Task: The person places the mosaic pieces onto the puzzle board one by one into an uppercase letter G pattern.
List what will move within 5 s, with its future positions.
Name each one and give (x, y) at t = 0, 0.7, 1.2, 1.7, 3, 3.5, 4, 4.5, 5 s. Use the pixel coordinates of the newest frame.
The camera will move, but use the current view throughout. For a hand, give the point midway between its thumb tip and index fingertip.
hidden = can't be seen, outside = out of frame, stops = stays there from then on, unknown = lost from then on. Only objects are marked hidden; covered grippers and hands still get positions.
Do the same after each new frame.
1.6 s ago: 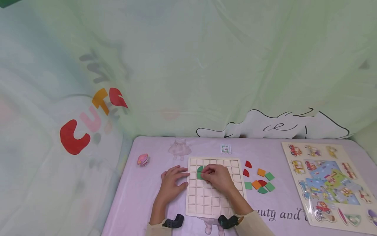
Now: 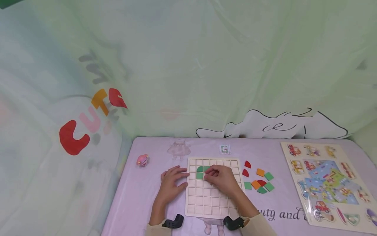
orange square tile: (260, 172) (260, 172) (260, 172) (261, 172) (229, 168) (208, 173) (201, 181) (200, 183) (199, 183)
right hand: (214, 175) (260, 168) (268, 172) (269, 174) (238, 169) (216, 174) (209, 181) stops

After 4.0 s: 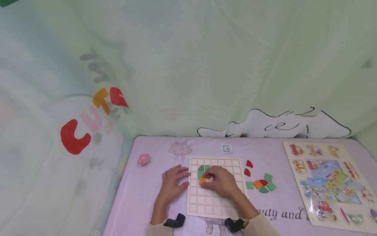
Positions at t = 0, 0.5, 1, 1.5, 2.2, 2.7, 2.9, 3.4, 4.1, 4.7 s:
right hand: (211, 181) (210, 184) (210, 181) (211, 181) (211, 181) (212, 181) (212, 181) (233, 174) (278, 176) (279, 178)

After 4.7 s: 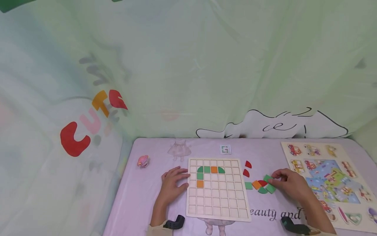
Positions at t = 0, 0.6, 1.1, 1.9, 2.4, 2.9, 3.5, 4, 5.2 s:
green square tile: (267, 178) (262, 175) (232, 178) (204, 190) (200, 191) stops
right hand: (278, 178) (270, 173) (242, 178) (214, 188) (210, 189) (211, 190) (211, 190) (211, 190) (220, 182)

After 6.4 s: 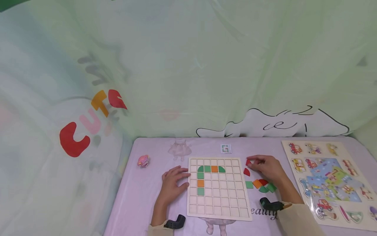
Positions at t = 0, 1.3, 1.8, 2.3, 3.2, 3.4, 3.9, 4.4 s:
red quarter-circle tile: (249, 163) (252, 164) (254, 164) (247, 172) (214, 191) (209, 192) (204, 200) (202, 200)
right hand: (256, 162) (260, 163) (261, 160) (257, 171) (221, 187) (216, 188) (214, 198) (210, 199)

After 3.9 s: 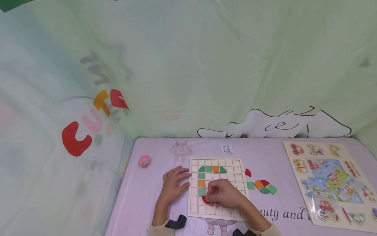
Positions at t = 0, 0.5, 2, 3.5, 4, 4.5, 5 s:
right hand: (215, 198) (211, 199) (210, 199) (246, 180) (261, 177) (259, 184) (261, 184)

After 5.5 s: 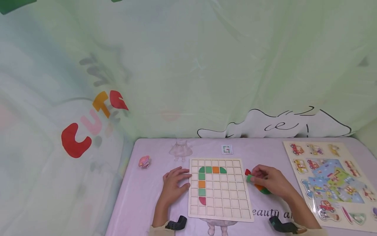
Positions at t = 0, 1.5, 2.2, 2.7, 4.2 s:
green square tile: (250, 178) (214, 194) (210, 201) stops
right hand: (258, 177) (223, 192) (219, 198) (219, 200) (224, 198)

